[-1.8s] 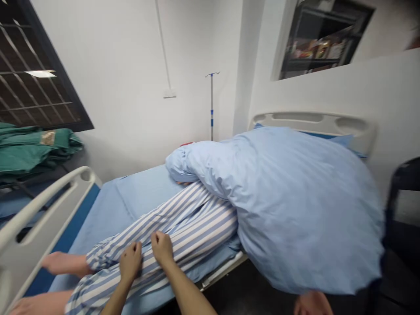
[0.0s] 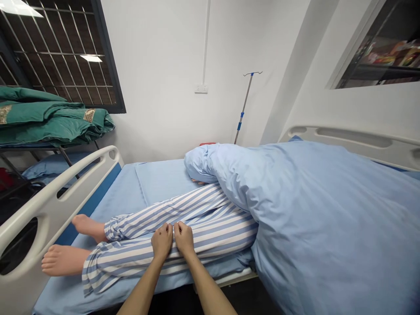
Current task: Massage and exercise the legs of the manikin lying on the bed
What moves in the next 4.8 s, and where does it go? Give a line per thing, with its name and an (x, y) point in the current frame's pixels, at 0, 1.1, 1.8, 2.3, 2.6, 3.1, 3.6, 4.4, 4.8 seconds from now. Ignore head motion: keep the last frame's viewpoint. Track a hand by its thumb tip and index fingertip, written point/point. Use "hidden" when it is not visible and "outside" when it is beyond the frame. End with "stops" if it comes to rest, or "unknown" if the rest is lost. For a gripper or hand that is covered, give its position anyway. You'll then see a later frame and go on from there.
right hand: (177, 223)/(175, 234) (184, 215)/(184, 226) (188, 218)/(189, 229) (190, 219)/(191, 228) (190, 218)/(191, 227) (197, 218)/(197, 225) (202, 213)/(201, 223) (205, 209)/(204, 219) (208, 214)/(206, 221)

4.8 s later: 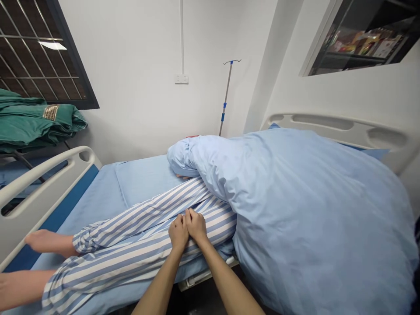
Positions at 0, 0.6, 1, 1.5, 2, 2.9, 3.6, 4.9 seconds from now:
left hand: (182, 218)/(184, 223) (187, 207)/(189, 214) (186, 210)/(189, 219) (189, 212)/(194, 218) (192, 212)/(195, 219) unknown
right hand: (187, 211)/(186, 219) (191, 208)/(189, 216) (191, 208)/(190, 218) (191, 201)/(191, 210) (196, 205)/(195, 213) (202, 202)/(201, 212) (204, 203)/(203, 211) (208, 200)/(210, 209)

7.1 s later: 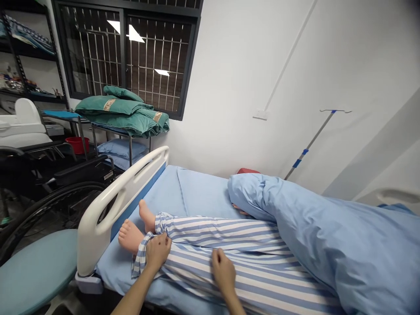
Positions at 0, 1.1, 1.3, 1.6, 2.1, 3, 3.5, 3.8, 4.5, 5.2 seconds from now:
left hand: (166, 238)/(166, 242) (169, 227)/(169, 234) (169, 229)/(168, 237) (169, 234)/(169, 241) (165, 236)/(168, 231) (172, 220)/(172, 230) (174, 229)/(176, 236) (173, 234)/(175, 232) (177, 232)/(178, 232) (179, 231)/(180, 238)
right hand: (215, 250)/(216, 261) (176, 235)/(172, 243) (176, 235)/(173, 244) (175, 236)/(172, 245) (170, 227)/(167, 237) (177, 230)/(171, 239) (177, 228)/(172, 238) (177, 228)/(172, 235) (182, 230)/(176, 238) (183, 230)/(178, 239)

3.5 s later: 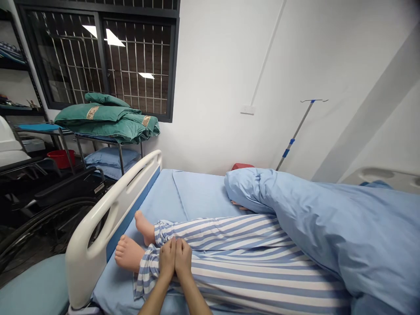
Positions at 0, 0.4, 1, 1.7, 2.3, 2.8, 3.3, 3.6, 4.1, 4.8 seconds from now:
left hand: (176, 238)/(178, 244) (174, 242)/(177, 240) (178, 240)/(180, 240) (181, 239)/(183, 246) (181, 241)/(184, 245) (184, 242)/(185, 243) (189, 236)/(191, 245) (189, 238)/(190, 245) unknown
right hand: (178, 237)/(174, 248) (178, 236)/(174, 245) (183, 237)/(179, 247) (185, 238)/(181, 248) (186, 238)/(181, 248) (189, 238)/(184, 248) (188, 236)/(183, 247) (140, 230)/(135, 240) (192, 238)/(189, 248) (198, 237)/(193, 246)

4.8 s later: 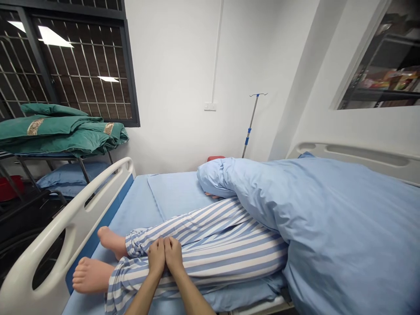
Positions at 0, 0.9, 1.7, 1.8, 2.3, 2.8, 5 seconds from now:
left hand: (162, 236)/(166, 244) (165, 241)/(169, 245) (170, 244)/(173, 248) (171, 243)/(174, 247) (176, 236)/(179, 244) unknown
right hand: (168, 237)/(164, 248) (170, 236)/(166, 247) (176, 238)/(172, 249) (176, 238)/(172, 248) (180, 236)/(175, 240) (177, 236)/(174, 241) (193, 236)/(191, 247)

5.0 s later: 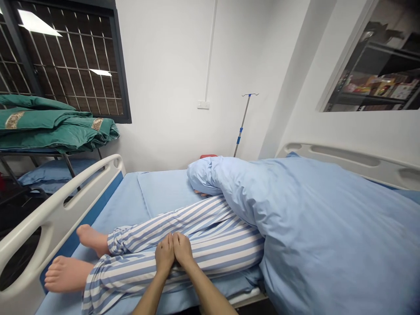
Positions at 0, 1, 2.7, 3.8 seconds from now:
left hand: (169, 241)/(172, 235) (177, 230)/(180, 238) unknown
right hand: (175, 233)/(172, 243) (181, 229)/(179, 239) (189, 231)/(192, 242) (191, 230)/(193, 240)

